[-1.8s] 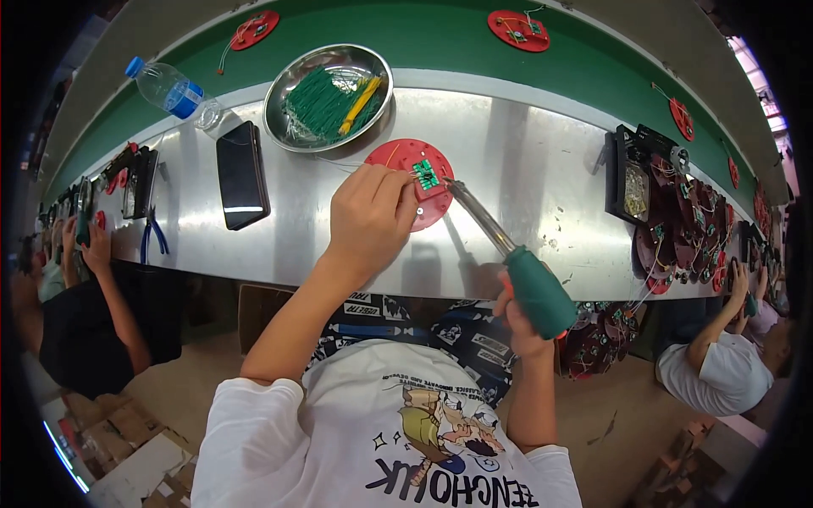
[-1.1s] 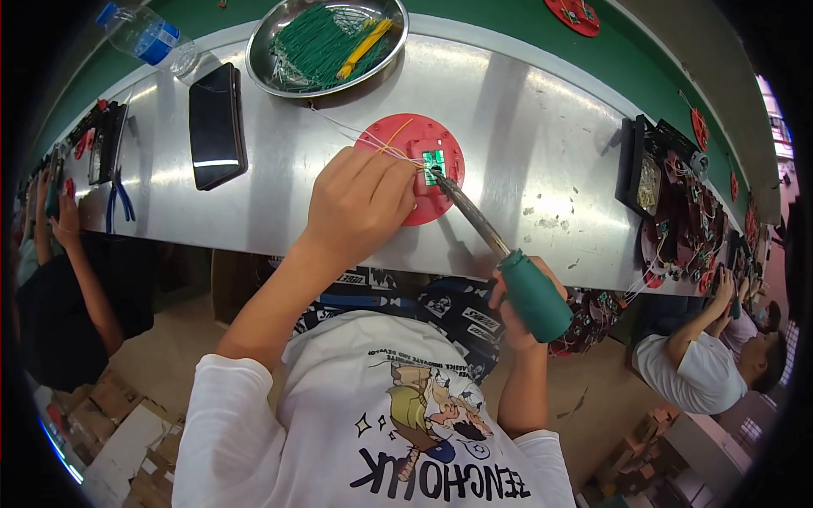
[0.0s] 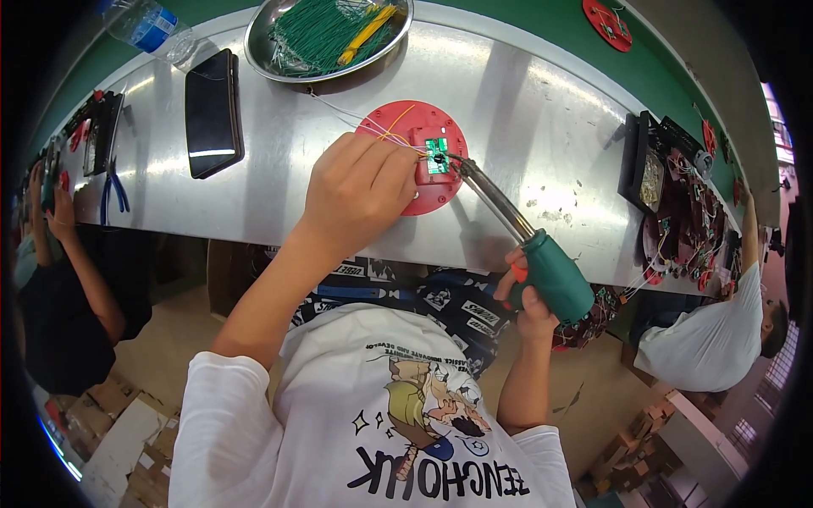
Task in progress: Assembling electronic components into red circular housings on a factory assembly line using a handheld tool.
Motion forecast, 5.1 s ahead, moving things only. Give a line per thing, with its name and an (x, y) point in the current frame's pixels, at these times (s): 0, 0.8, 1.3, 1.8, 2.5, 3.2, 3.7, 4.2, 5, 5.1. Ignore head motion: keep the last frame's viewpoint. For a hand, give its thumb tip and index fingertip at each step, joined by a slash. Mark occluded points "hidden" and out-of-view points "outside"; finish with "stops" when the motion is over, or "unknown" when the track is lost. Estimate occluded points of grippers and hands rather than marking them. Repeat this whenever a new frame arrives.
green soldering gun: (549, 269) (534, 276) (530, 277) (563, 277) (612, 224) (608, 259) (603, 234) (599, 202) (626, 237) (626, 236)
red circular housing with circuit board: (412, 157) (412, 157) (412, 157) (412, 157) (476, 168) (677, 74) stops
red circular housing with circuit board: outside outside outside outside outside outside outside (473, 142) stops
left hand: (403, 164)/(409, 159) (403, 176)/(413, 164) (405, 175)/(411, 164) (408, 170)/(414, 162) (412, 171)/(418, 142) outside outside (372, 134)/(368, 100) (339, 208)/(336, 180) (337, 194)/(333, 165)
right hand: (526, 289)/(519, 252) (505, 295)/(509, 253) (502, 292)/(504, 270) (538, 296)/(528, 262) (608, 237)/(582, 217) (606, 256)/(595, 234) (589, 226)/(578, 217) (585, 197)/(572, 190) (613, 226)/(602, 217) (612, 227)/(601, 217)

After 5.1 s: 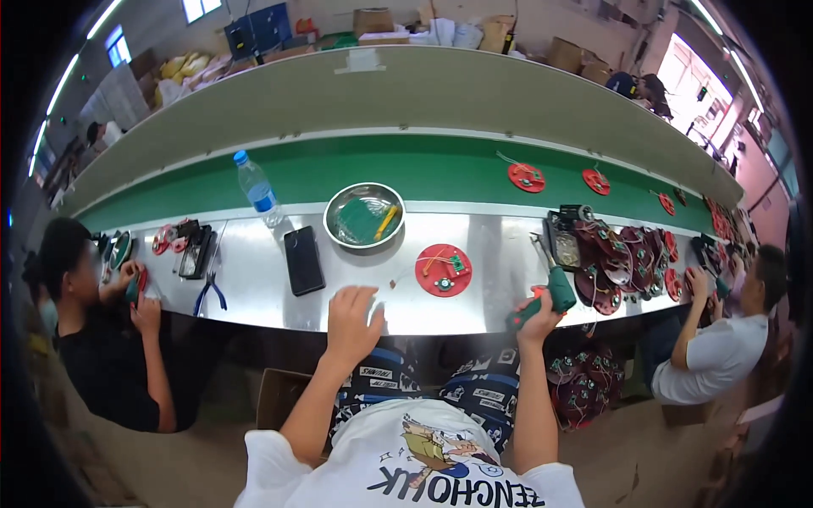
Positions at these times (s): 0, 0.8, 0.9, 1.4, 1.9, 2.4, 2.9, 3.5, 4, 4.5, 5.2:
green soldering gun: (556, 288) (555, 295) (556, 297) (535, 307) (516, 325) (517, 324) (527, 318) (525, 320) (521, 325) (523, 325) (525, 317)
left hand: (375, 308)/(373, 292) (364, 219)/(363, 218) (362, 219)/(362, 218) (401, 266)/(401, 261) (420, 292)/(419, 287) (420, 292)/(420, 283) (419, 291)/(420, 283) (417, 287)/(417, 277) (432, 288)/(432, 284) stops
right hand: (543, 287)/(536, 287) (549, 297)/(539, 293) (549, 298)/(538, 294) (524, 316)/(516, 307) (497, 337)/(500, 322) (498, 335)/(501, 325) (512, 329)/(506, 320) (511, 331)/(505, 319) (504, 335)/(502, 324) (506, 337)/(502, 325) (509, 331)/(504, 322)

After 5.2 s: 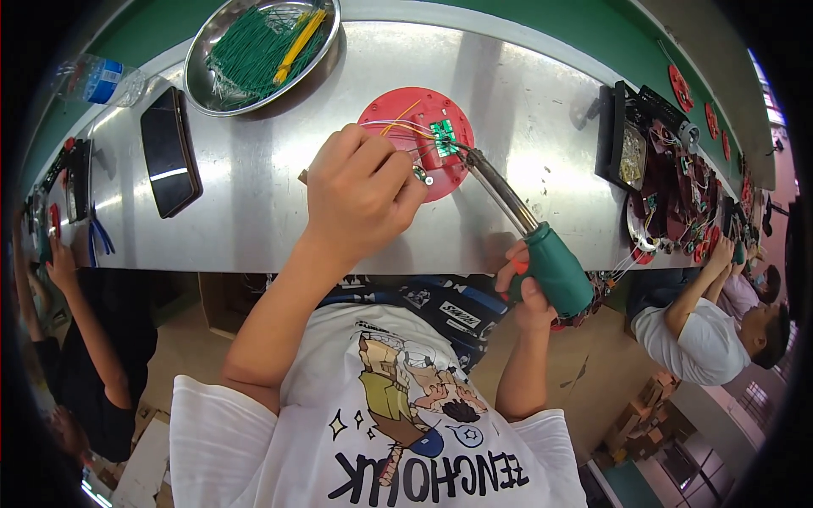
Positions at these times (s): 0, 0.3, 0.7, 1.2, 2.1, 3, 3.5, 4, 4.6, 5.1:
green soldering gun: (553, 264) (573, 255) (604, 258) (616, 229) (643, 180) (659, 178) (661, 186) (658, 181) (658, 172) (665, 181)
red circular housing with circuit board: (415, 144) (415, 144) (471, 35) (618, 17) stops
stack of maroon circular housings: hidden hidden hidden hidden (283, 264) (282, 283) (299, 276) (316, 276) (324, 276) (326, 276)
left hand: (404, 172)/(400, 173) (400, 173)/(397, 172) (471, 82)/(487, 44) (299, 294)/(298, 288) (270, 264)/(251, 269) (274, 277)/(274, 268) (295, 278)/(273, 260) (309, 284)/(296, 260) (313, 279)/(301, 265) (314, 283)/(309, 267)
right hand: (523, 284)/(516, 250) (553, 274)/(537, 245) (598, 257)/(575, 236) (615, 227)/(590, 205) (658, 184)/(647, 164) (673, 176)/(660, 159) (678, 179)/(662, 154) (677, 172)/(662, 152) (674, 165)/(655, 145) (678, 177)/(661, 155)

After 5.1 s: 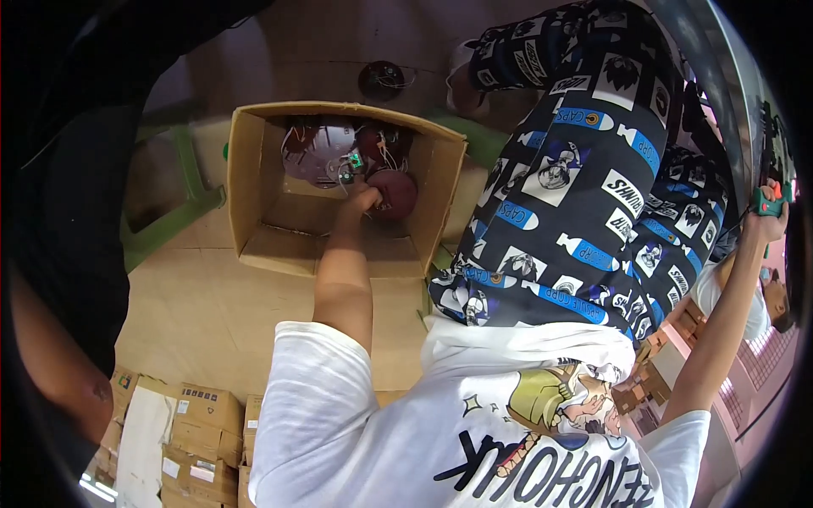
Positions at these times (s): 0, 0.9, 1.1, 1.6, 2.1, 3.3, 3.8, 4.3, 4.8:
green soldering gun: (771, 198) (775, 231) (774, 233) (766, 232) (763, 239) (772, 244) (772, 248) (768, 247) (766, 242)
stack of maroon circular housings: (391, 193) (340, 200) (307, 210) hidden hidden hidden hidden hidden hidden
maroon circular housing with circuit board: hidden hidden hidden hidden hidden (752, 163) (739, 160) (733, 171) (761, 169)
left hand: (377, 201)/(362, 179) (321, 213)/(322, 188) (297, 218)/(287, 175) unknown
right hand: (780, 202)/(773, 178) (775, 224)/(770, 200) (774, 230)/(770, 205) (766, 230)/(762, 210) (761, 234)/(757, 215) (772, 242)/(767, 221) (771, 245)/(767, 225) (766, 246)/(764, 223) (765, 240)/(761, 219)

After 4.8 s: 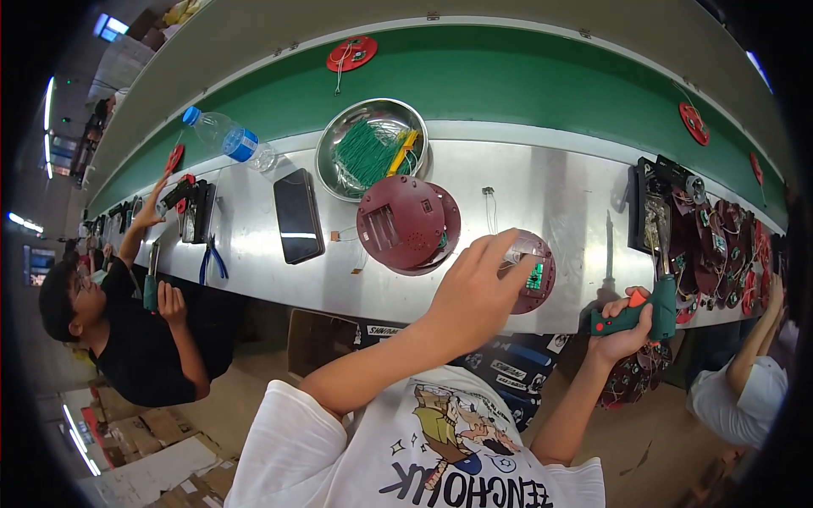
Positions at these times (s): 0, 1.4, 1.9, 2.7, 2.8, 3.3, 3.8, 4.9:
green soldering gun: (657, 306) (654, 302) (653, 304) (598, 361) (598, 362) (598, 360) (612, 366) (595, 368)
left hand: (509, 274)/(519, 262) (383, 111)/(386, 113) (394, 124)/(397, 121) (508, 281)/(510, 274) (508, 281)/(510, 274) (510, 279)/(513, 273) (511, 278)/(512, 273) (513, 283)/(518, 277)
right hand: (651, 306)/(637, 289) (646, 303)/(634, 286) (644, 306)/(631, 289) (572, 376)/(580, 346) (572, 376)/(579, 347) (570, 375)/(579, 351) (591, 380)/(593, 345) (571, 375)/(577, 349)

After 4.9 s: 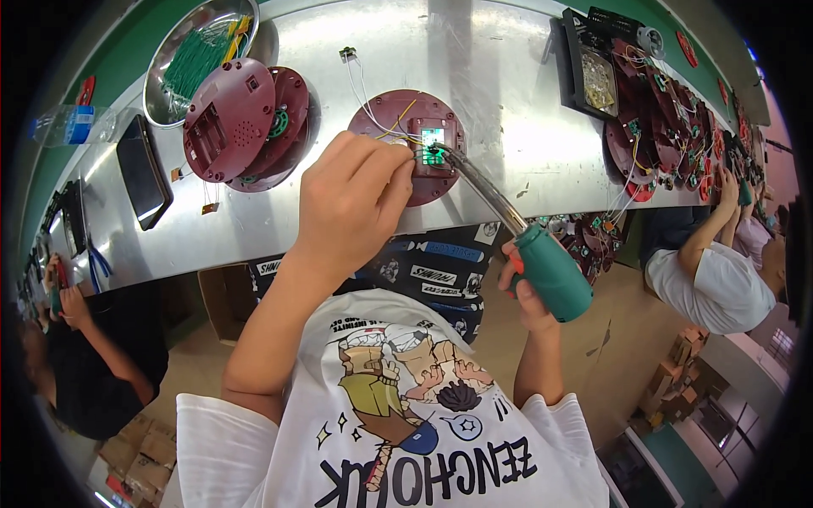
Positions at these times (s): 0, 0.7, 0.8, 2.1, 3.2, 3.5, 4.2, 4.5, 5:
green soldering gun: (547, 264) (540, 271) (539, 271) (544, 263) (609, 157) (612, 154) (613, 224) (613, 236) (616, 213)
right hand: (517, 276)/(518, 241) (504, 291)/(510, 250) (505, 291)/(511, 249) (513, 288)/(514, 244) (607, 167)/(581, 150) (606, 161)/(582, 147) (603, 223)/(594, 189) (602, 236)/(594, 204) (610, 209)/(598, 178)

